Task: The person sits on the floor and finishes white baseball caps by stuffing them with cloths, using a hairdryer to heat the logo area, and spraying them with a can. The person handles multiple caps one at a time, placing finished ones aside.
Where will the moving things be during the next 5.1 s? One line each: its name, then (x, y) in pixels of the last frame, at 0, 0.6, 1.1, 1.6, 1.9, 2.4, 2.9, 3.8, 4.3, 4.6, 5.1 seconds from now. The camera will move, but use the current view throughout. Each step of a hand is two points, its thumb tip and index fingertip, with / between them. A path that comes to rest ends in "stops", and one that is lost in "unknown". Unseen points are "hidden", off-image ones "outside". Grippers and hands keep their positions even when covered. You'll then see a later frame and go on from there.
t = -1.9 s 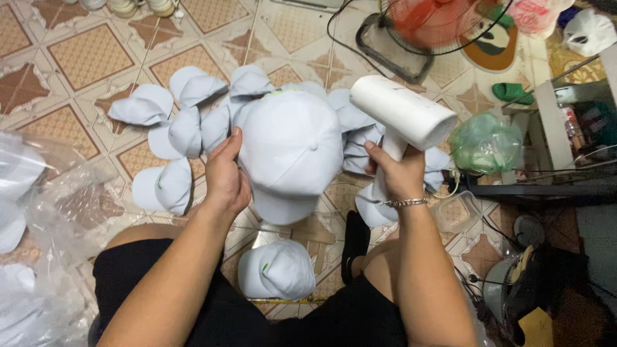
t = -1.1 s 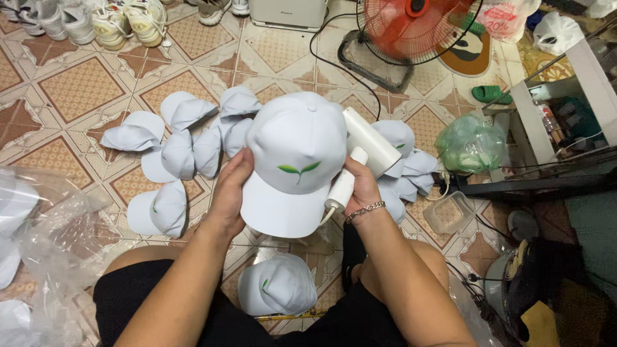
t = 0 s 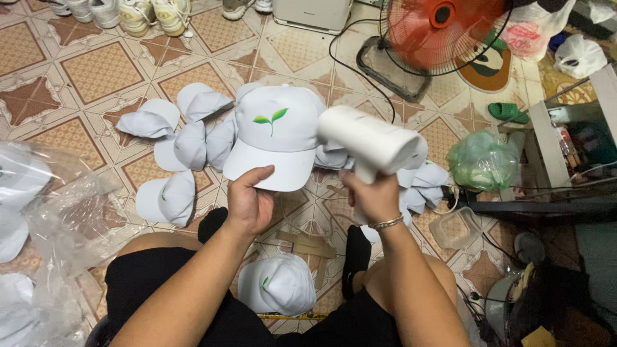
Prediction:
white baseball cap with green sprout logo: (275, 135) (265, 135) (266, 134) (284, 145) (290, 147) (316, 152) (307, 167) (265, 143) (266, 142) (264, 143) (259, 145)
white hairdryer: (369, 145) (338, 159) (349, 150) (358, 144) (347, 150) (398, 125) (378, 132) (338, 156) (341, 155) (338, 155) (329, 164)
watermelon plush and cloths bundle: hidden hidden (222, 123) (257, 134) (262, 140) (291, 130) (276, 145) (235, 135) stops
left hand: (269, 170)/(266, 145) (271, 175)/(265, 151) (279, 178)/(272, 154) (287, 181)/(284, 158) (293, 195)/(284, 159) (273, 169)/(296, 151) (285, 182)/(302, 161) (275, 191)/(282, 162) stops
right hand: (343, 174)/(353, 165) (331, 191)/(339, 176) (330, 186)/(337, 186) (347, 179)/(354, 173) (341, 183)/(348, 170) (364, 151)/(371, 153) (352, 155)/(367, 142) (329, 193)/(336, 178) (331, 192)/(336, 179) (327, 193)/(333, 185) (323, 195)/(330, 173)

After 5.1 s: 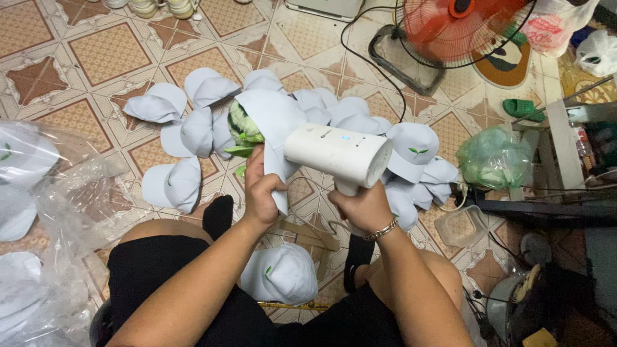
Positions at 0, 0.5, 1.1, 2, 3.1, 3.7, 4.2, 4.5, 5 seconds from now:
white baseball cap with green sprout logo: (270, 135) (293, 149) (284, 144) (285, 143) (282, 140) (292, 142) (290, 143) (305, 153) (314, 143)
white hairdryer: (339, 157) (381, 141) (353, 148) (358, 143) (354, 145) (372, 129) (367, 140) (413, 116) (396, 129)
watermelon plush and cloths bundle: (242, 125) (260, 133) (253, 127) (251, 126) (249, 125) (255, 121) (256, 121) hidden hidden
left hand: (280, 184)/(289, 157) (280, 178)/(291, 148) (272, 177)/(283, 140) (271, 177)/(284, 141) (273, 179)/(282, 136) (268, 179)/(281, 135) (260, 177)/(282, 134) (254, 170)/(282, 134) (293, 172)/(305, 148)
right hand: (332, 189)/(340, 167) (361, 180)/(369, 170) (353, 185)/(355, 166) (350, 185)/(358, 167) (348, 184)/(354, 171) (365, 174)/(370, 157) (367, 184)/(371, 164) (383, 140)/(387, 147) (368, 135)/(363, 135)

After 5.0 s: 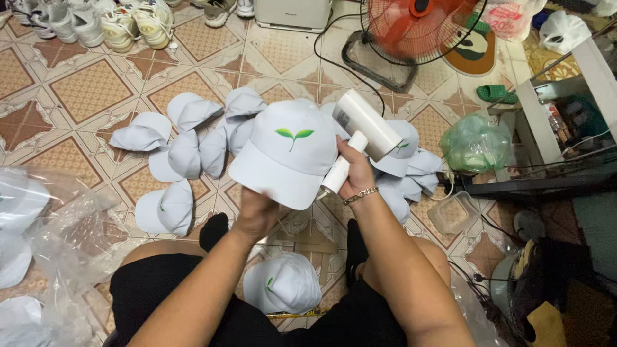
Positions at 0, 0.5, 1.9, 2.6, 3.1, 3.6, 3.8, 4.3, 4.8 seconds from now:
white baseball cap with green sprout logo: (287, 152) (256, 142) (252, 136) (255, 137) (253, 148) (251, 154) stops
white hairdryer: (364, 129) (350, 130) (325, 151) (339, 147) (358, 138) (350, 150) (351, 145) stops
left hand: (268, 182)/(279, 159) (271, 180)/(259, 154) (279, 181)/(270, 153) (260, 185)/(256, 160) (219, 190)/(228, 157) (218, 196)/(227, 162) (226, 192)/(233, 177) (225, 200)/(232, 169) (224, 199)/(229, 168)
right hand: (339, 139)/(335, 140) (326, 155)/(334, 157) (314, 187)/(321, 178) (334, 183)/(343, 166) (355, 180)/(359, 170) (355, 187)/(358, 172) (353, 188)/(358, 178) stops

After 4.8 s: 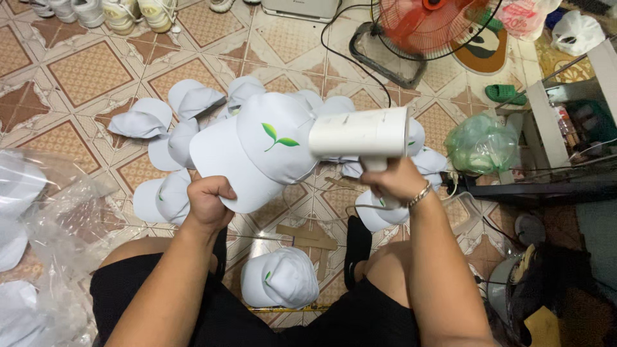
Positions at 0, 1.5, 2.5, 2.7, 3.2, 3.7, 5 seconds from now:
white baseball cap with green sprout logo: (258, 149) (268, 175) (371, 342) (406, 321) (405, 346) (311, 281) outside
left hand: (230, 190)/(236, 159) (264, 187)/(266, 166) outside outside outside/(308, 329) outside/(312, 280) outside/(230, 308)
right hand: (360, 179)/(366, 172) (290, 230)/(311, 207) outside/(410, 333) (444, 336)/(443, 326) outside (436, 291)/(466, 277) outside

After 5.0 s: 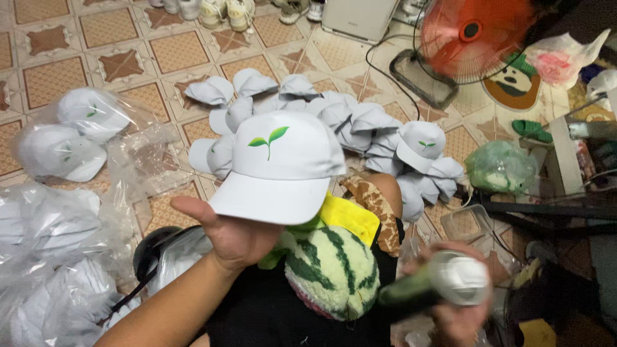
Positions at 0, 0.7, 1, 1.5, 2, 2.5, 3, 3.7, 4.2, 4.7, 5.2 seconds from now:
white baseball cap with green sprout logo: (280, 166) (289, 188) (288, 186) (273, 171) (263, 142) (247, 139) (258, 139) (269, 141) (273, 147) (278, 148) (279, 148)
silver spray can: (439, 284) (354, 254) (350, 257) (405, 232) (493, 243) (484, 200) (389, 196) (376, 157) (357, 170) (359, 165) (352, 141)
left hand: (172, 202)/(271, 147) (164, 220)/(281, 171) (164, 229)/(280, 168) (176, 228)/(272, 163) (271, 202)/(274, 158) (270, 195)/(269, 158) (271, 196)/(273, 155) (267, 206)/(278, 160) (262, 213)/(279, 162) (273, 227)/(293, 172) (295, 231)/(299, 193)
right hand: (435, 305)/(455, 247) (357, 276)/(351, 222) (353, 278)/(348, 225) (386, 254)/(448, 201) (553, 251)/(570, 210) (537, 190)/(567, 168) (425, 193)/(453, 143) (357, 167)/(374, 134) (343, 183)/(357, 147) (348, 173)/(359, 133) (334, 156)/(347, 113)

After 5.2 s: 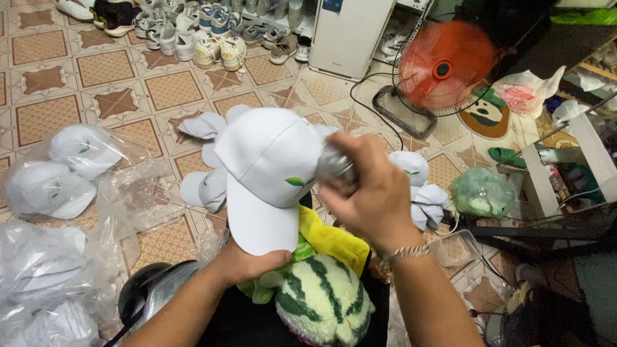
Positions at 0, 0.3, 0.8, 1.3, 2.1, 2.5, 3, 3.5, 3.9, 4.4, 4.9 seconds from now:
white baseball cap with green sprout logo: (268, 176) (266, 177) (271, 177) (264, 179) (272, 190) (295, 199) (292, 202) (291, 199) (293, 200) (297, 208) (302, 210)
silver spray can: (335, 167) (325, 184) (325, 198) (373, 217) hidden hidden hidden hidden hidden hidden hidden
left hand: (285, 256)/(289, 219) (291, 254)/(291, 224) (295, 253)/(298, 226) (282, 244)/(290, 211) (289, 246)/(298, 213) (307, 267)/(318, 231) (284, 262)/(304, 215) (263, 251)/(289, 205) (262, 252)/(292, 209) (266, 267)/(297, 219) (266, 276)/(301, 225)
right hand: (320, 181)/(330, 142) (313, 196)/(322, 159) (308, 213)/(319, 176) (362, 230)/(378, 198) (422, 257)/(434, 243) (307, 240)/(306, 189) (341, 224)/(332, 181) (338, 249)/(321, 211) (353, 232)/(336, 194) (343, 239)/(326, 205) (383, 209)/(352, 174)

